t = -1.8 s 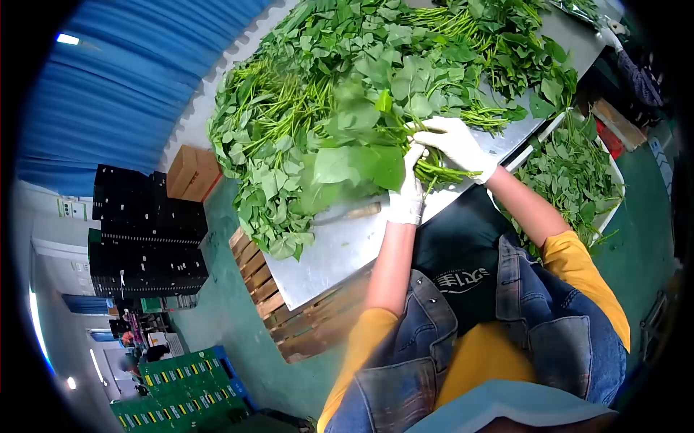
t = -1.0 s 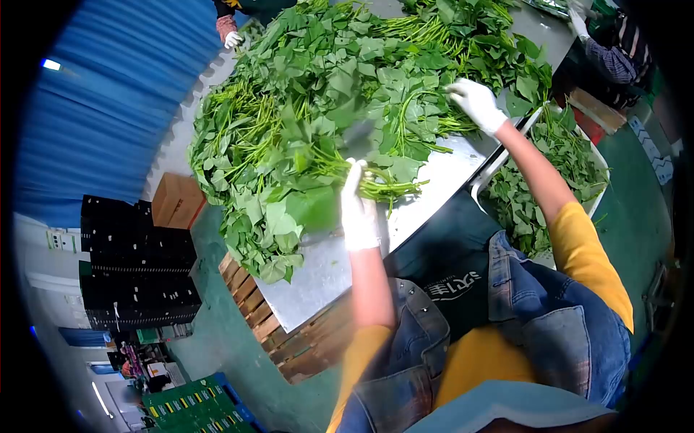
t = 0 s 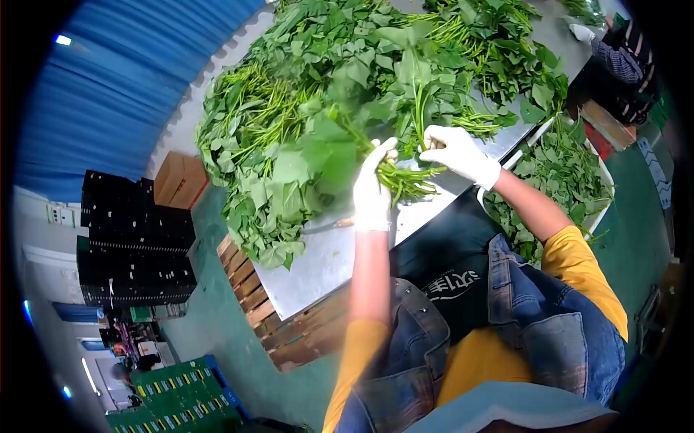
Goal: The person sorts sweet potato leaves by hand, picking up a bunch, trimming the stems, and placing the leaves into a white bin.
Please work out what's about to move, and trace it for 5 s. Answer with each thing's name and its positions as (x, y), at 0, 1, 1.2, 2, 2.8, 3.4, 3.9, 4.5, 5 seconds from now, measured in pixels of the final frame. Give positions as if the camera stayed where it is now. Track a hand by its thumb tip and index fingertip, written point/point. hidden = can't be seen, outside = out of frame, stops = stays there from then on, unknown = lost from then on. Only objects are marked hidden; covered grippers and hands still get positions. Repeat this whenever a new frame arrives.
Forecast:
bunch of sweet potato leaves: (342, 160) (358, 157) (355, 159) (326, 157) (325, 164) (304, 181) (319, 185) (318, 185) (316, 191)
leafy sweet potato sprig: (415, 92) (404, 101) hidden hidden hidden hidden hidden hidden hidden
leafy sweet potato sprig: hidden hidden hidden hidden hidden (439, 93) (409, 62) (418, 64) hidden
left hand: (386, 152)/(379, 144) (412, 161)/(403, 150) (412, 158)/(405, 149) (357, 151)/(359, 141) (361, 162)/(358, 155) (331, 177)/(333, 158) (352, 169)/(356, 166) (347, 173)/(349, 169) (345, 176)/(348, 172)
right hand: (424, 156)/(433, 151) (407, 149)/(396, 155) (414, 147)/(403, 142) (514, 181)/(510, 164) (537, 131)/(522, 119) (484, 102)/(483, 97) (457, 103)/(461, 105) (453, 98)/(449, 90) (437, 126)/(441, 127)

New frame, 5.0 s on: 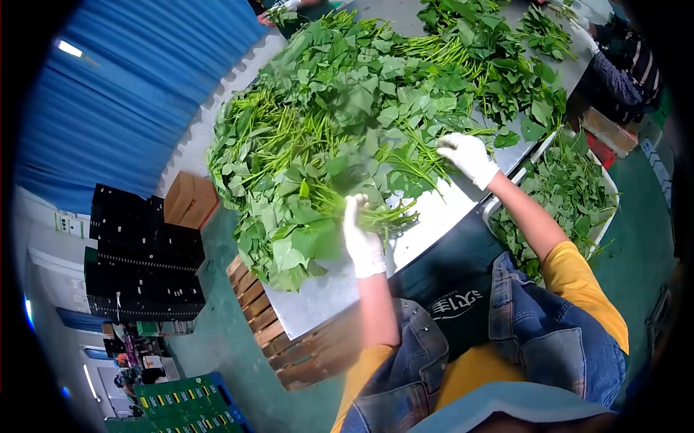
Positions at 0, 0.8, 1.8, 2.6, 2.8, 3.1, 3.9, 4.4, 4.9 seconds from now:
bunch of sweet potato leaves: (323, 216) (339, 196) (371, 181) (327, 203) (320, 208) (330, 200) (368, 166) (374, 161) (375, 169)
leafy sweet potato sprig: (418, 149) (426, 123) hidden hidden hidden hidden hidden hidden hidden
leafy sweet potato sprig: hidden hidden hidden (422, 147) (422, 147) (440, 88) (397, 125) hidden hidden
left hand: (351, 202)/(354, 198) (387, 191)/(378, 182) (417, 186)/(418, 176) (359, 193)/(356, 184) (360, 206)/(349, 197) (366, 198)/(362, 192) (422, 170)/(411, 160) (428, 167)/(423, 161) (415, 167)/(415, 164)
right hand: (439, 151)/(443, 151) (437, 179)/(436, 189) (424, 176)/(421, 177) (467, 172)/(465, 169) (437, 177)/(450, 175) (459, 140)/(449, 147) (451, 194)/(451, 191) (528, 144)/(515, 134) (489, 162)/(486, 162)

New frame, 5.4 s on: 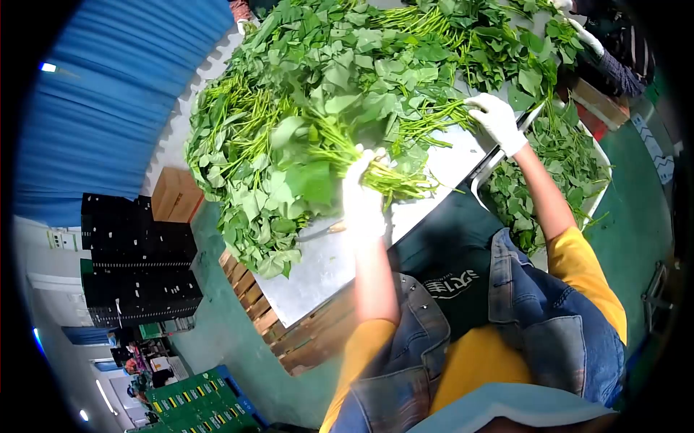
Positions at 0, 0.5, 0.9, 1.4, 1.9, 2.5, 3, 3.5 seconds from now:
bunch of sweet potato leaves: (331, 160) (301, 176) (328, 159) (346, 139) (363, 124) (308, 153) (305, 174) (333, 155)
leafy sweet potato sprig: hidden (418, 93) (414, 51) (368, 96) hidden hidden hidden hidden
left hand: (363, 158)/(361, 149) (336, 166)/(341, 163) (372, 148)/(369, 140) (395, 134)/(398, 132) (424, 129)/(429, 121) (354, 154)/(353, 145) (351, 178)/(346, 168) (371, 162)/(369, 155)
right hand: (475, 110)/(472, 102) (473, 84)/(473, 82) (457, 105)/(446, 100) (439, 149)/(430, 140) (444, 154)/(427, 128) (548, 122)/(528, 113) (450, 109)/(452, 106) (466, 82)/(458, 81)

